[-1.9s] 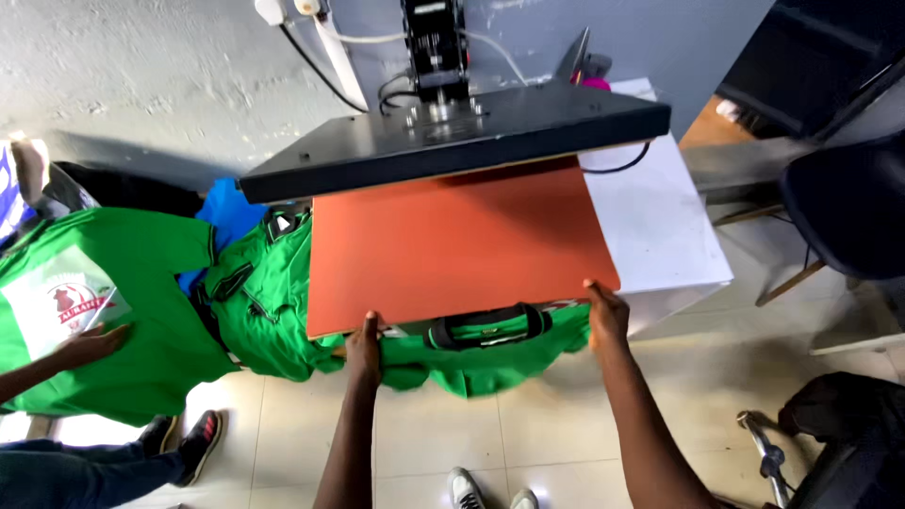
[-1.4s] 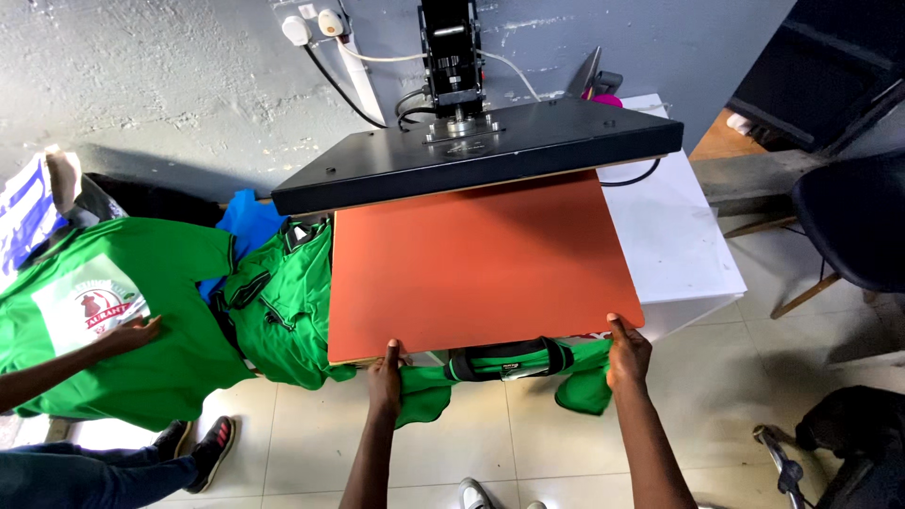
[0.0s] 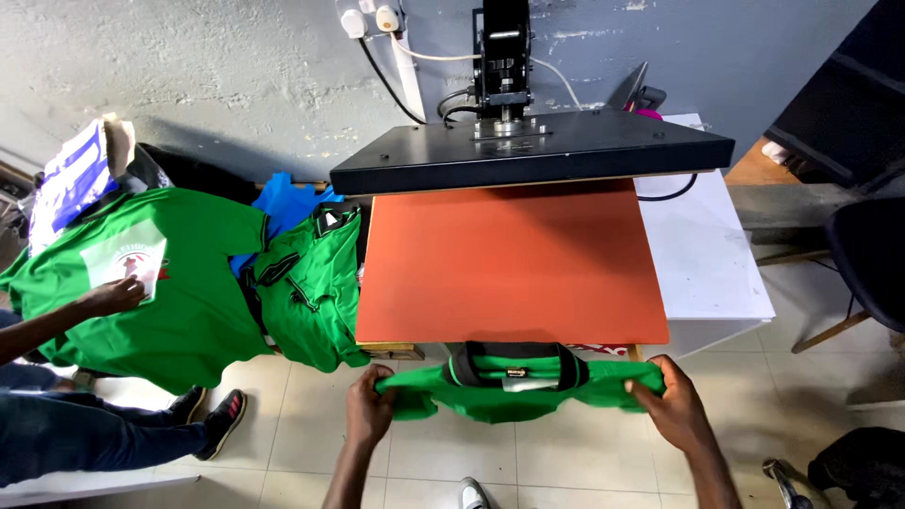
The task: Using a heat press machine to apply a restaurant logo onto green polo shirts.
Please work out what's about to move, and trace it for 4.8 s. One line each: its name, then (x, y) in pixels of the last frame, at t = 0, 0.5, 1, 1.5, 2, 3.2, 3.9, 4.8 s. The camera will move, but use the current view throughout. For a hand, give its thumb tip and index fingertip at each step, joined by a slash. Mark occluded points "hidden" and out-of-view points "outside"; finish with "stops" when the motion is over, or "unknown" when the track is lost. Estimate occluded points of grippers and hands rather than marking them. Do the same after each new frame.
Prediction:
green polo shirt with black collar: (515, 392) (529, 390) (530, 377) (531, 379) (520, 420) (505, 285) (506, 289) (505, 266)
orange sliding heat press platen: (509, 266) (509, 266) (509, 266) (509, 266) (509, 266) (509, 266) (590, 199) (372, 288)
left hand: (390, 393)/(391, 378) (374, 395)/(384, 367) (368, 384)/(368, 365) (339, 383)/(336, 358) (338, 409)/(336, 389) (372, 284)/(359, 286) (360, 308)/(342, 318) (382, 295)/(366, 301)
right hand: (627, 381)/(640, 380) (689, 388)/(681, 374) (679, 383)/(686, 369) (729, 392)/(723, 374) (716, 422)/(697, 431) (674, 281)/(670, 280) (639, 296)/(683, 298) (626, 288)/(666, 281)

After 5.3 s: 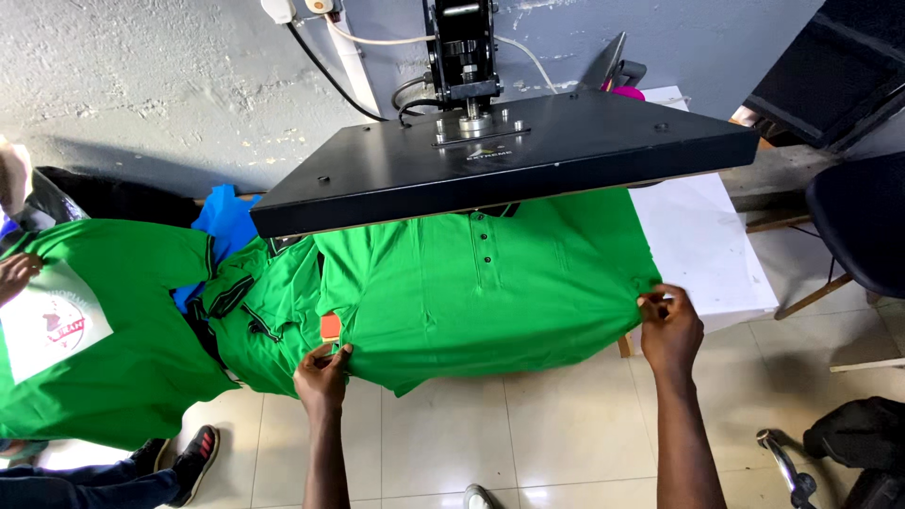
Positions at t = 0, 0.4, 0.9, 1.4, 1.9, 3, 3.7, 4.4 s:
green polo shirt with black collar: (488, 290) (478, 291) (467, 282) (463, 288) (472, 287) (488, 291) (492, 295) (481, 299)
left hand: (355, 345)/(333, 348) (343, 340)/(347, 347) (348, 335)/(343, 345) (340, 340)/(345, 345) (341, 340)/(346, 342) (362, 343)/(350, 328) (378, 356)/(361, 326) (380, 357)/(361, 325)
right hand: (644, 301)/(655, 290) (634, 288)/(640, 293) (619, 298)/(636, 287) (633, 290)/(640, 286) (640, 289)/(643, 285) (621, 307)/(627, 295) (626, 306)/(629, 291) (625, 306)/(629, 288)

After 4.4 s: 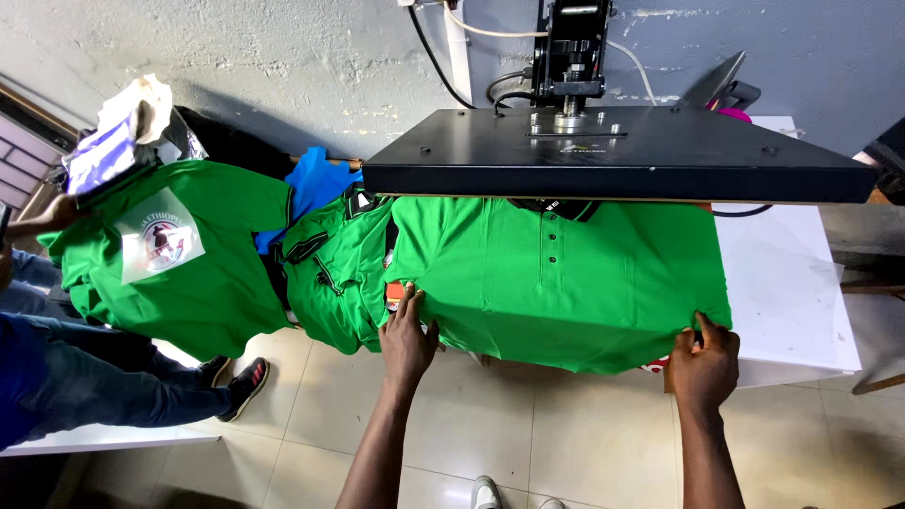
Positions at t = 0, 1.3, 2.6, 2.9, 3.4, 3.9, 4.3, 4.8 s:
green polo shirt with black collar: (554, 284) (552, 281) (553, 281) (553, 282) (539, 349) stops
black heat press lid with lever handle: (594, 153) (594, 153) (594, 153) (594, 153) (594, 153) (594, 153) (577, 143) (560, 218)
left hand: (433, 327)/(422, 295) (450, 336)/(440, 293) (463, 340)/(441, 292) (462, 340)/(441, 292) (476, 364)/(459, 337) (586, 77)/outside outside outside
right hand: (687, 335)/(695, 317) (683, 349)/(684, 313) (675, 349)/(682, 315) (675, 347)/(683, 314) (675, 358)/(668, 347) (650, 43)/outside outside outside

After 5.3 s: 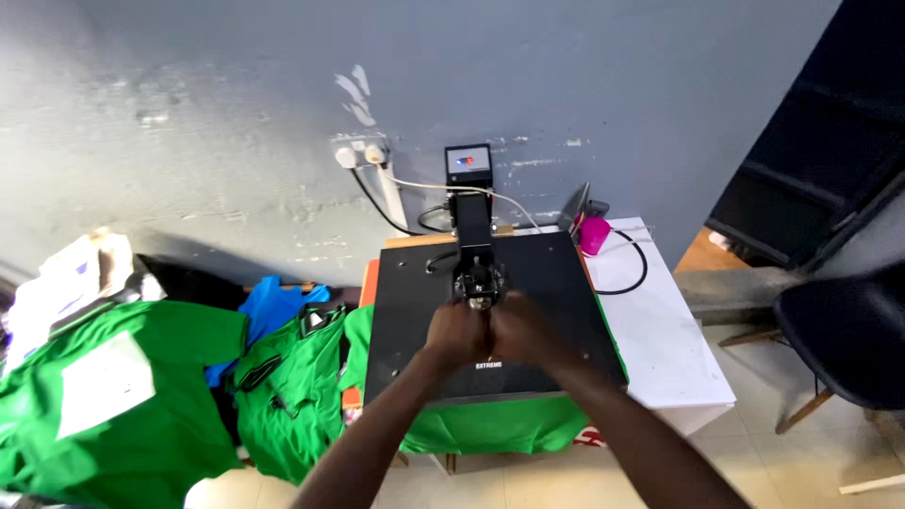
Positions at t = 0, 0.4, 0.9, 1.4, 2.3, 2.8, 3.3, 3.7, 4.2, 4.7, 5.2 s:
black heat press lid with lever handle: (488, 318) (488, 322) (489, 320) (489, 325) (502, 328) (487, 325) (490, 315) (504, 276) (492, 277) (500, 269) (500, 269)
left hand: (483, 335)/(473, 337) (487, 358)/(484, 361) (496, 374)/(487, 326) (480, 297)/(452, 291) (488, 269)/(474, 300) (468, 295)/(460, 295) (483, 152)/(482, 164) (471, 68)/outside (466, 47)/outside (436, 299)/(438, 291) (420, 401)/(400, 373)
right hand: (476, 343)/(480, 315) (481, 364)/(487, 358) (474, 384)/(490, 355) (484, 305)/(509, 288) (489, 272)/(505, 300) (476, 285)/(498, 280) (493, 188)/(494, 169) (507, 59)/(493, 16) (485, 46)/outside (541, 344)/(522, 339) (579, 399)/(576, 387)

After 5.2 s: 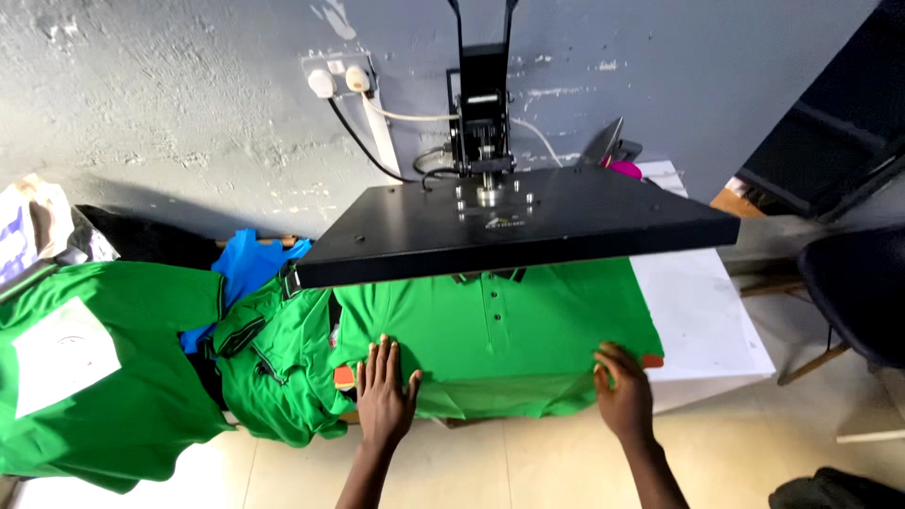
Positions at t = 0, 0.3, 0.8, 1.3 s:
left hand: (419, 373)/(395, 342) (414, 369)/(388, 345) (330, 412)/(336, 399) (330, 425)/(325, 435)
right hand: (598, 367)/(594, 354) (616, 369)/(618, 352) (618, 370)/(620, 350) (358, 448)/(356, 451)

